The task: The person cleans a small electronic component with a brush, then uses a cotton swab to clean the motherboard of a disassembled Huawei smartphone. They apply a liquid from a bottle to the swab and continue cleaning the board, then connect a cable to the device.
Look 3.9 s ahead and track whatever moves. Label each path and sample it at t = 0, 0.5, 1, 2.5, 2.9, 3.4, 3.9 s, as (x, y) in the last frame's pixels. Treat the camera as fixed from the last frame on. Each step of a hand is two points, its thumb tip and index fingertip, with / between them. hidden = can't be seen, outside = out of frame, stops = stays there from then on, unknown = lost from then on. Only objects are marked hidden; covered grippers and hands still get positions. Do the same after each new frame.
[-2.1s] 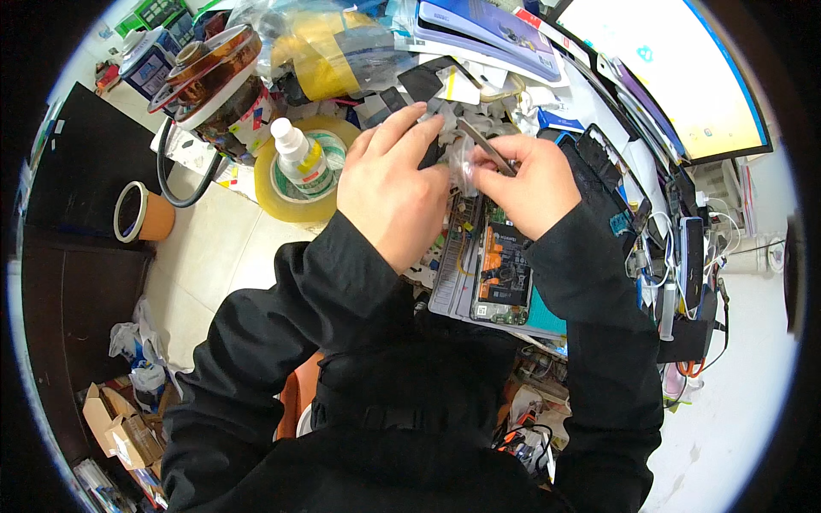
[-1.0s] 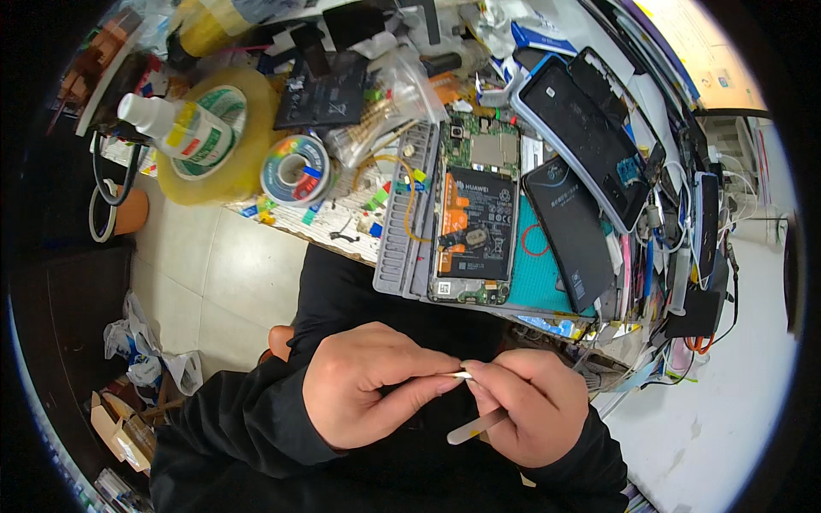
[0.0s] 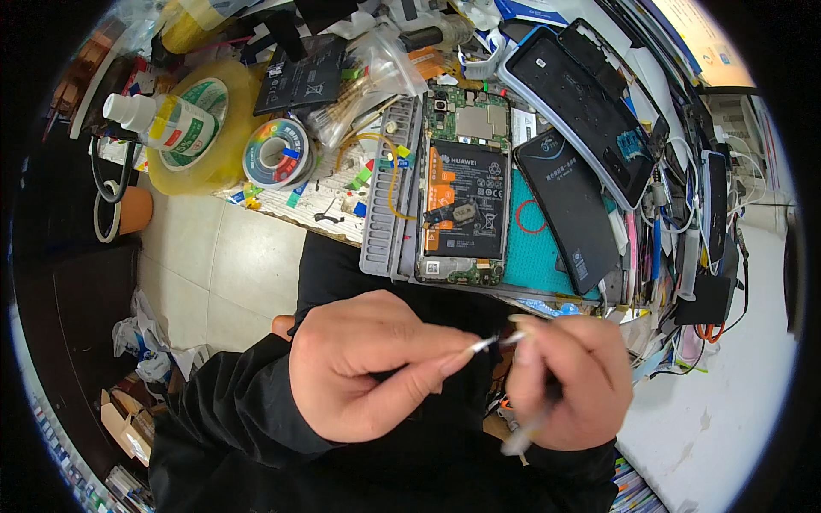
metal tweezers: (539, 417) (514, 412) (526, 400) (573, 405) (455, 413) (438, 410) (400, 436)
wooden cotton swab: (511, 340) (478, 342) (500, 343) (372, 154) (372, 154) (372, 154) hidden
small white cotton tuft: (482, 345) hidden hidden hidden (371, 326) (348, 327) (320, 360)
left hand: (453, 368)/(478, 350) (454, 362)/(475, 342) (461, 361)/(495, 346) (341, 314)/(350, 325) (337, 290)/(363, 333) (327, 292)/(370, 343) (297, 327)/(336, 339)
right hand: (525, 338)/(532, 315) (487, 356)/(494, 327) (503, 344)/(518, 328) (615, 417)/(557, 383) (460, 479)/(471, 428) (443, 468)/(457, 424) (418, 482)/(428, 442)

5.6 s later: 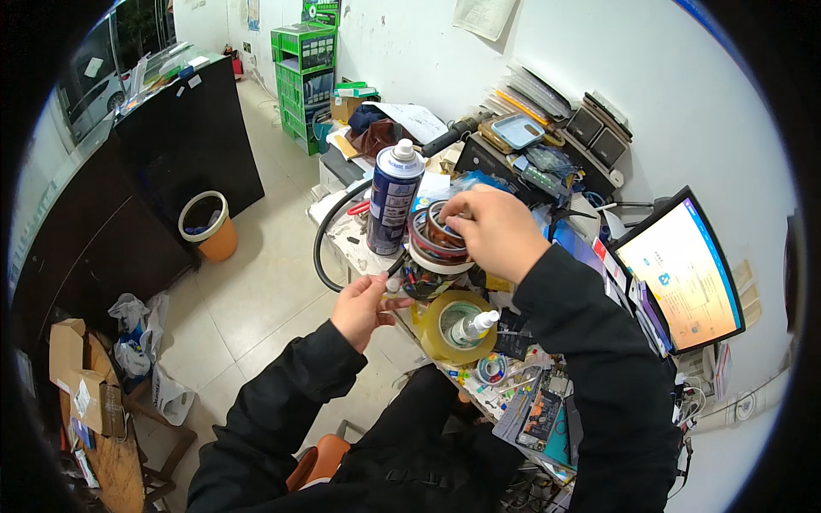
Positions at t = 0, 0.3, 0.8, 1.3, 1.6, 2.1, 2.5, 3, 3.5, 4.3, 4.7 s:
metal tweezers: (464, 215) (519, 216) (532, 223) (491, 204) (492, 200) (538, 211) (518, 221) (547, 244) (623, 407) (556, 469) (555, 460)
small white cotton tuft: hidden hidden hidden hidden hidden (480, 207) (460, 214) (491, 227) (596, 381) (536, 441) (538, 435)
brown bottle with stickers and tape rolls around its neck: (436, 254) (465, 247) (454, 245) (452, 249) (455, 250) (455, 250) (455, 250) (455, 250) (455, 250) hidden hidden
small white bottle cap: (393, 283) (409, 272) (389, 248) (403, 286) (402, 268) (400, 228) (439, 202) hidden hidden hidden hidden
left hand: (380, 265)/(391, 270) (400, 260)/(405, 270) (377, 231)/(382, 245) (396, 269)/(394, 283) (379, 267)/(376, 274) (393, 217)/(393, 222) (434, 194)/(428, 195) (467, 223)/(476, 210) (531, 372)/(543, 337) (504, 464)/(508, 453) (503, 425)/(528, 405)
right hand: (453, 217)/(453, 212) (501, 218)/(497, 215) (509, 218)/(512, 224) (483, 208)/(486, 204) (486, 189)/(486, 186) (560, 196)/(545, 197) (550, 208)/(540, 211) (586, 239)/(571, 237) (652, 430)/(644, 420) (550, 482)/(559, 472) (565, 478)/(565, 461)

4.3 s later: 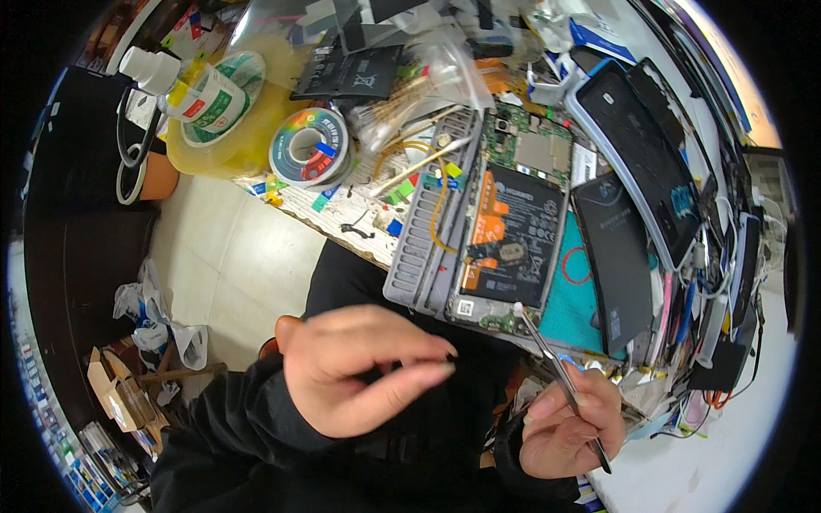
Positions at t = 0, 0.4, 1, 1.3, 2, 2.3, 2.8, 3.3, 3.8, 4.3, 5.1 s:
metal tweezers: (567, 387) (565, 362) (551, 372) (548, 377) (546, 376) (546, 377) (545, 376) (548, 377) (553, 390) (567, 397) (573, 398)
small white cotton tuft: (518, 308) (526, 291) hidden hidden hidden hidden hidden hidden (492, 353) (515, 359) (520, 357)
left hand: (430, 378)/(437, 351) (418, 279)/(447, 224) (446, 285)/(484, 280) (456, 295)/(474, 296) (471, 295)/(482, 296) (469, 294)/(478, 295) (466, 291)/(472, 297) (466, 289)/(466, 297) (455, 290)/(472, 292) (432, 291)/(481, 280) (440, 364)/(426, 333)
right hand: (551, 416)/(570, 401) (584, 420)/(589, 367) (579, 428)/(577, 380) (575, 420)/(565, 387) (572, 417)/(561, 379) (574, 418)/(562, 383) (569, 418)/(558, 381) (573, 419)/(563, 384) (573, 438)/(564, 399) (581, 444)/(577, 405) (586, 436)/(578, 409)

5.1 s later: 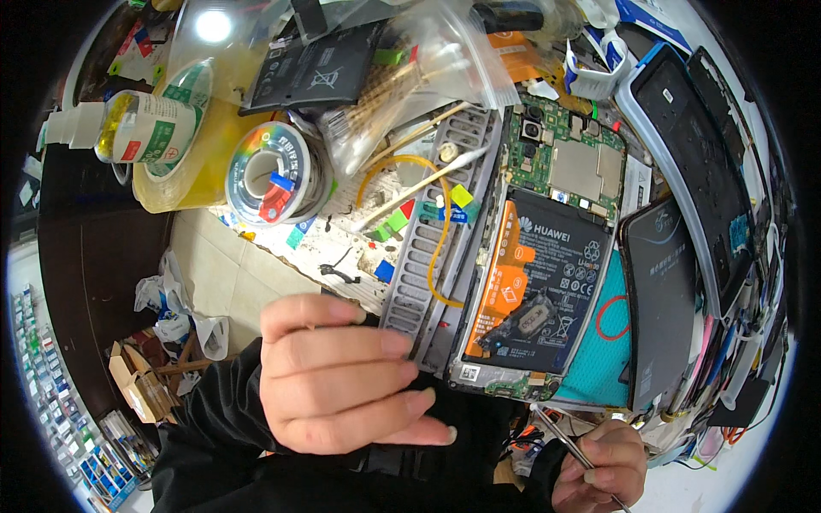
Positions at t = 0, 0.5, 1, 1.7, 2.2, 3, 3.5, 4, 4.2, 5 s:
metal tweezers: (582, 459) (578, 462) (571, 453) (568, 453) (567, 453) (577, 447) (579, 440) (569, 442) (577, 442) (568, 440)
small white cotton tuft: (534, 407) (525, 405) (523, 394) (520, 393) (519, 391) (536, 390) (536, 386) (537, 382) (537, 380) hidden
left hand: (439, 419)/(419, 399) (455, 418)/(422, 260) (459, 413)/(422, 247) unknown
right hand: (586, 505)/(586, 470) (577, 494)/(576, 472) (562, 478)/(571, 462) (551, 478)/(564, 467) (559, 478)/(569, 465) (582, 492)/(586, 465) (582, 488)/(590, 458) (570, 483)/(575, 461) (576, 481)/(583, 461) (573, 472)/(577, 464)

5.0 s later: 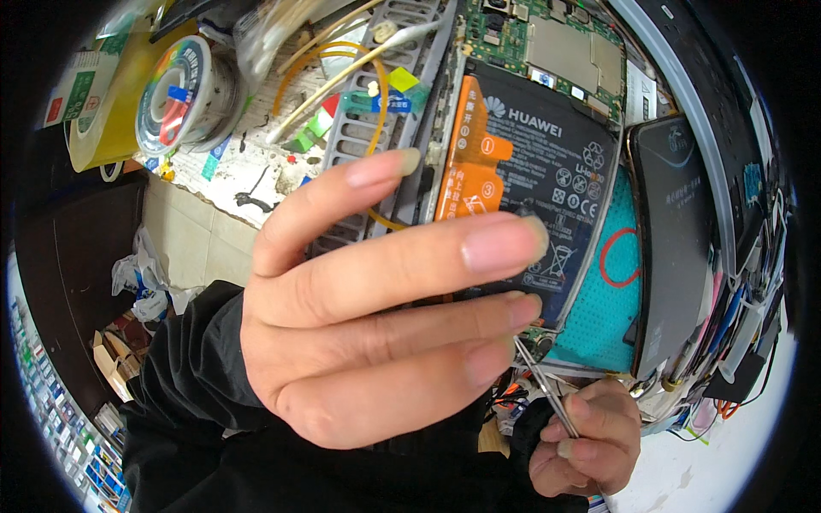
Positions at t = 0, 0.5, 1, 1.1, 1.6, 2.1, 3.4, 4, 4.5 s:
metal tweezers: (562, 413) (562, 413) (608, 435) (583, 425) (571, 409) (570, 408) (571, 416) (579, 413) (584, 413)
small white cotton tuft: hidden hidden (587, 371) (551, 358) (530, 340) (527, 339) hidden hidden hidden
left hand: (451, 358)/(463, 345) (454, 358)/(460, 341) (456, 358)/(462, 337) (456, 357)/(462, 338) (461, 359)/(464, 339) (463, 357)/(458, 339) (462, 360)/(461, 340) (462, 361)/(462, 352) (453, 364)/(452, 378)
right hand: (568, 452)/(574, 444) (569, 448)/(577, 442) (571, 477)/(589, 469) (569, 468)/(582, 461) (570, 456)/(571, 450) (566, 452)/(565, 453) (581, 452)/(589, 434) (586, 467)/(597, 435) (590, 462)/(601, 434)

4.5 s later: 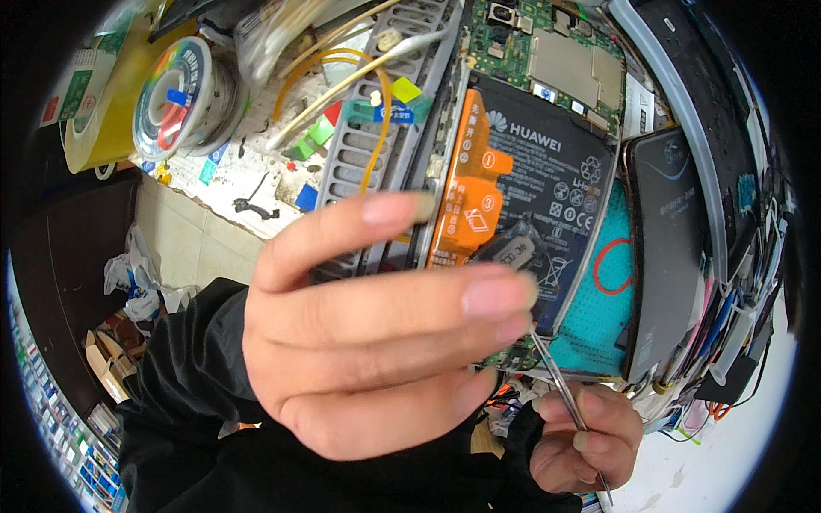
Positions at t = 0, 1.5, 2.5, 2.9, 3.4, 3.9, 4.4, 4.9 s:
metal tweezers: (576, 416) (573, 413) (569, 416) (560, 416) stops
small white cotton tuft: hidden (530, 327) (528, 338) (516, 342) (512, 346) (518, 351) stops
left hand: (448, 369)/(449, 384) (437, 373)/(460, 386) (439, 376)/(459, 391) (433, 377)/(446, 392) (434, 377)/(442, 394) (445, 381)/(446, 394) (450, 374)/(450, 393) (446, 373)/(447, 394)
right hand: (583, 463)/(592, 436) (563, 452)/(579, 442) (546, 455)/(571, 441) (550, 466)/(569, 449) (536, 467)/(557, 444) (544, 462)/(568, 454) (546, 466)/(570, 452) (552, 469)/(570, 451)

